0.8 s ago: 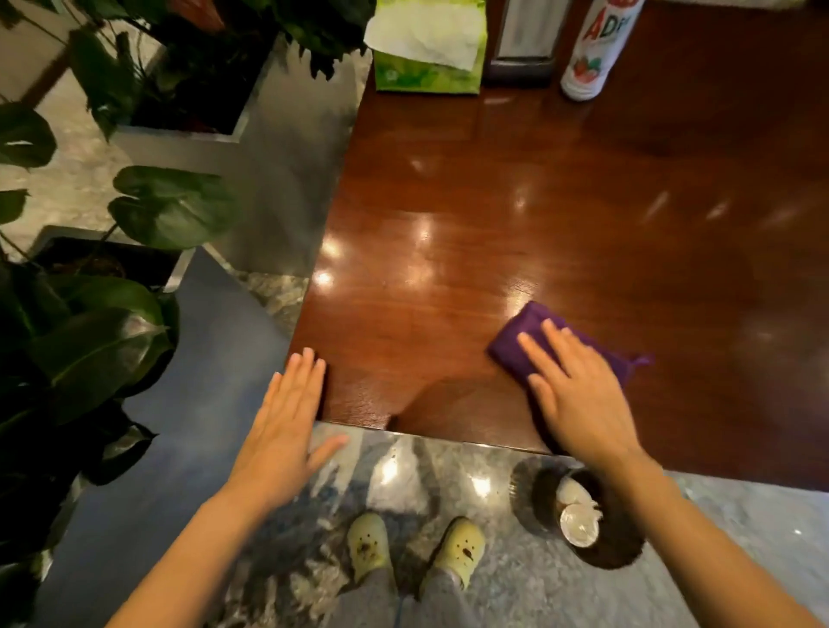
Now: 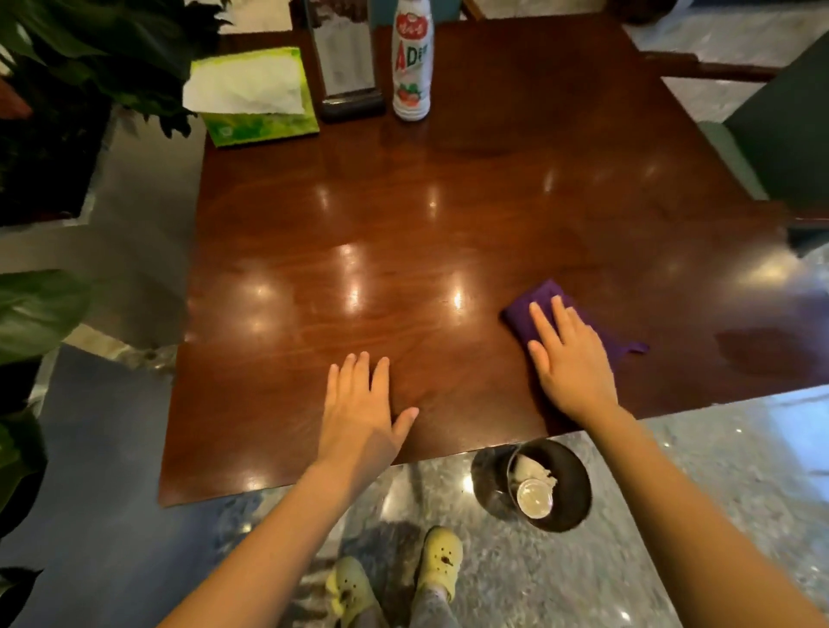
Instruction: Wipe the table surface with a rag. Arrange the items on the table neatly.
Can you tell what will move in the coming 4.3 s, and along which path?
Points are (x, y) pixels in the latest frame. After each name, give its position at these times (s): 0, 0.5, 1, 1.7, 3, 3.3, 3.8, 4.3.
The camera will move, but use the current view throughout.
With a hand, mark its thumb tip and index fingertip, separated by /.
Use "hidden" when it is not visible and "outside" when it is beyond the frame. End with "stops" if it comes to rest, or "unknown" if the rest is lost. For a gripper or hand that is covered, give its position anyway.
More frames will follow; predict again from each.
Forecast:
purple rag: (560, 330) (605, 364) (750, 308) outside outside hidden hidden hidden
green tissue pack: (255, 95) (255, 95) (255, 95) (255, 95) (255, 95) (255, 95) (259, 99) (267, 121)
left hand: (416, 399)/(385, 347) (561, 347)/(521, 318) (722, 301)/(723, 296) (781, 301)/(784, 293) (511, 136)/(488, 126) (337, 85)/(322, 69) (255, 53)/(237, 9) (276, 120)/(256, 45)
right hand: (534, 344)/(536, 307) (604, 396)/(623, 388) (697, 330)/(677, 335) outside (606, 125)/(597, 94) (413, 73)/(408, 44) outside outside

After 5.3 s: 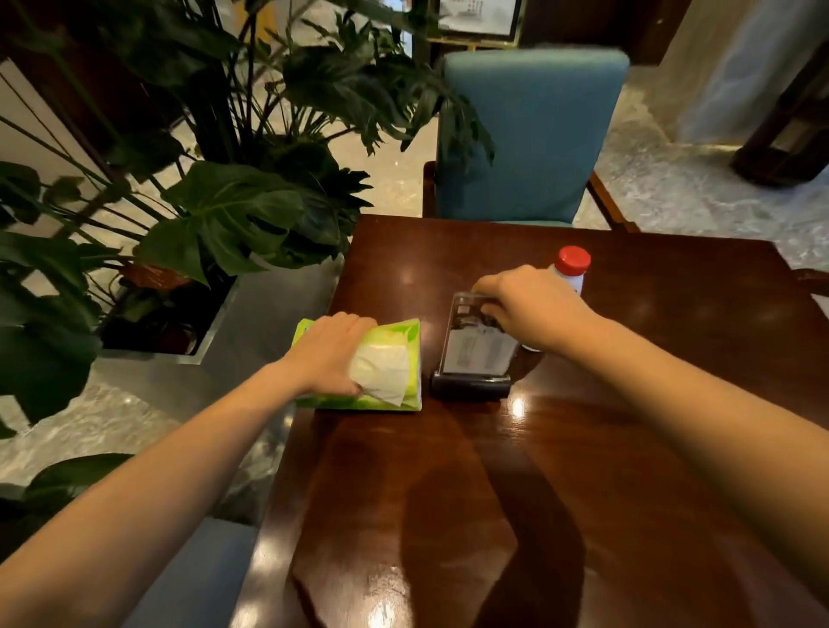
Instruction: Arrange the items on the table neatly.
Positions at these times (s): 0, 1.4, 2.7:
green tissue pack: (361, 364) (366, 402) (362, 400)
acrylic sign holder with black base: (477, 347) (488, 396) (491, 398)
white drink bottle with red cap: (560, 287) (560, 287) (553, 307)
left hand: (366, 389)/(373, 330) (377, 438)/(384, 351) (415, 404)/(409, 353)
right hand: (481, 297)/(473, 287) (493, 357)/(475, 349) (539, 314)/(569, 285)

